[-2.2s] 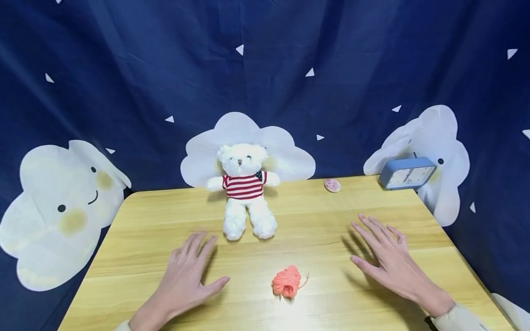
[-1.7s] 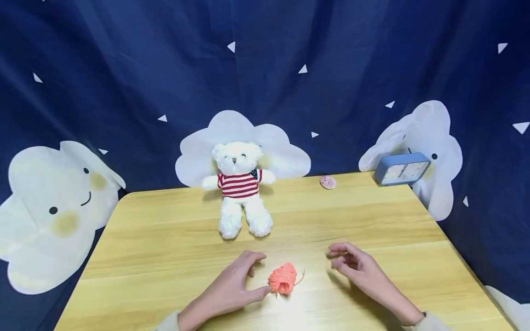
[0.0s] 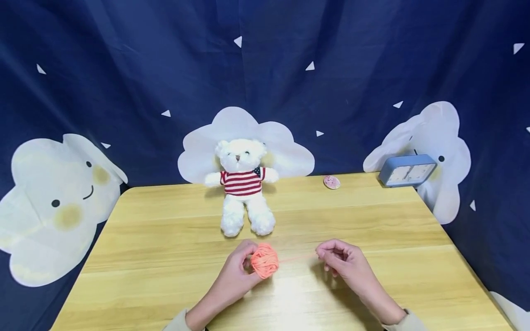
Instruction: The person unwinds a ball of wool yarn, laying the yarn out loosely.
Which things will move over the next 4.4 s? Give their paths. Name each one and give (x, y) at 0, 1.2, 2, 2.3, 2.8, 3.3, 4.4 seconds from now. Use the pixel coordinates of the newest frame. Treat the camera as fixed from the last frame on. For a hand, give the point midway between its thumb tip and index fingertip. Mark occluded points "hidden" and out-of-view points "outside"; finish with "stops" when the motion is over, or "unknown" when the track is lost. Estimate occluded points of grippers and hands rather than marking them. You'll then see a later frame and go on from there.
coral orange ball of yarn: (264, 261) (241, 251) (226, 248) (225, 248) (241, 245) (244, 243) (247, 241)
left hand: (270, 266) (250, 239) (236, 237) (233, 238) (246, 237) (249, 235) (252, 231)
right hand: (317, 254) (332, 248) (360, 242) (364, 238) (352, 243) (363, 244) (267, 252)

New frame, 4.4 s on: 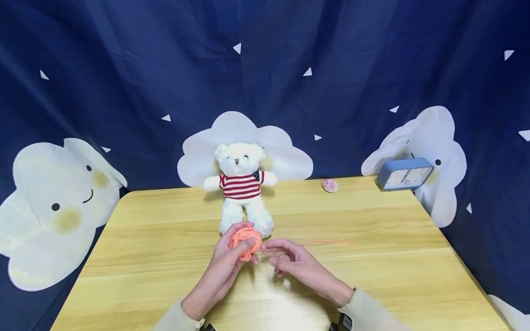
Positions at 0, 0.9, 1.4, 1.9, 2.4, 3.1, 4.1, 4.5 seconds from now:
coral orange ball of yarn: (246, 244) (237, 248) (237, 245) (233, 250) (223, 243) (221, 242) (232, 240) (234, 239)
left hand: (251, 233) (242, 234) (236, 234) (241, 240) (227, 234) (225, 231) (235, 231) (240, 234)
right hand: (266, 255) (301, 249) (323, 241) (343, 229) (356, 227) (356, 241) (327, 231) (301, 237)

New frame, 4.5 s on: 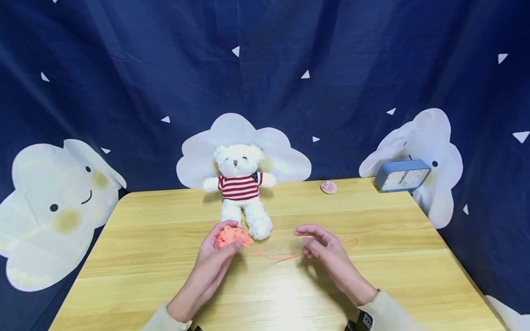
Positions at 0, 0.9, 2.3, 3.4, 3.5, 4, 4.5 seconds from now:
coral orange ball of yarn: (233, 239) (234, 238) (222, 236) (217, 237) (218, 237) (215, 237) (213, 238)
left hand: (238, 234) (239, 235) (224, 230) (216, 231) (215, 231) (222, 230) (213, 224)
right hand: (299, 238) (264, 260) (333, 233) (360, 231) (361, 231) stops

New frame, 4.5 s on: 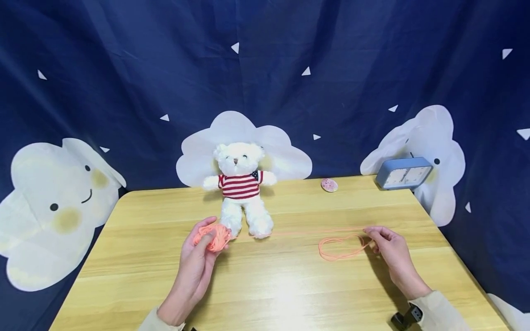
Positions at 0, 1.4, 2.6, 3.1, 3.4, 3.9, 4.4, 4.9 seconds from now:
coral orange ball of yarn: (214, 237) (217, 230) (220, 228) (213, 230) (212, 228) (206, 230) (199, 230) (198, 228)
left hand: (213, 223) (219, 223) (223, 224) (215, 223) (211, 222) (205, 222) (197, 222) (197, 221)
right hand: (365, 231) (364, 231) (263, 258) (287, 249) (303, 241) (330, 234) (352, 231) (367, 233)

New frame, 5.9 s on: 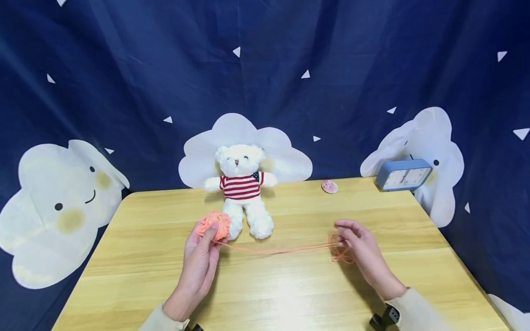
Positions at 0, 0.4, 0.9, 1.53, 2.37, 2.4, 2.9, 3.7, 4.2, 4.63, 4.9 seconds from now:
coral orange ball of yarn: (213, 226) (224, 227) (224, 225) (216, 226) (210, 230) (208, 230) (201, 228) (197, 227) (201, 225) (207, 225) (210, 225)
left hand: (213, 219) (223, 222) (221, 219) (211, 220) (210, 225) (209, 224) (200, 221) (195, 219) (196, 217) (204, 220) (207, 220)
right hand: (335, 228) (274, 243) (248, 263) (286, 246) (321, 232) (322, 231) (346, 226) (367, 232) (364, 232) (357, 225) (333, 226)

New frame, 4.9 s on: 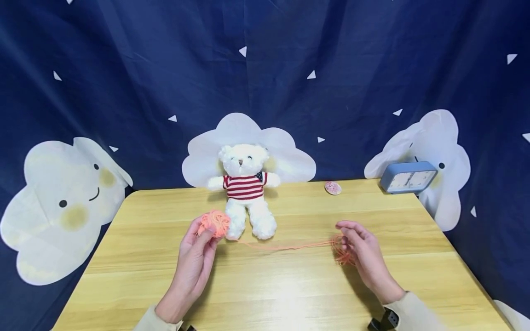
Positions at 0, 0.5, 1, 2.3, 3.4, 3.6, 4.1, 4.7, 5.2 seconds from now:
right hand: (337, 228) (280, 239) (251, 249) (329, 231) (367, 236) (367, 237) (370, 238) (365, 226) (312, 226)

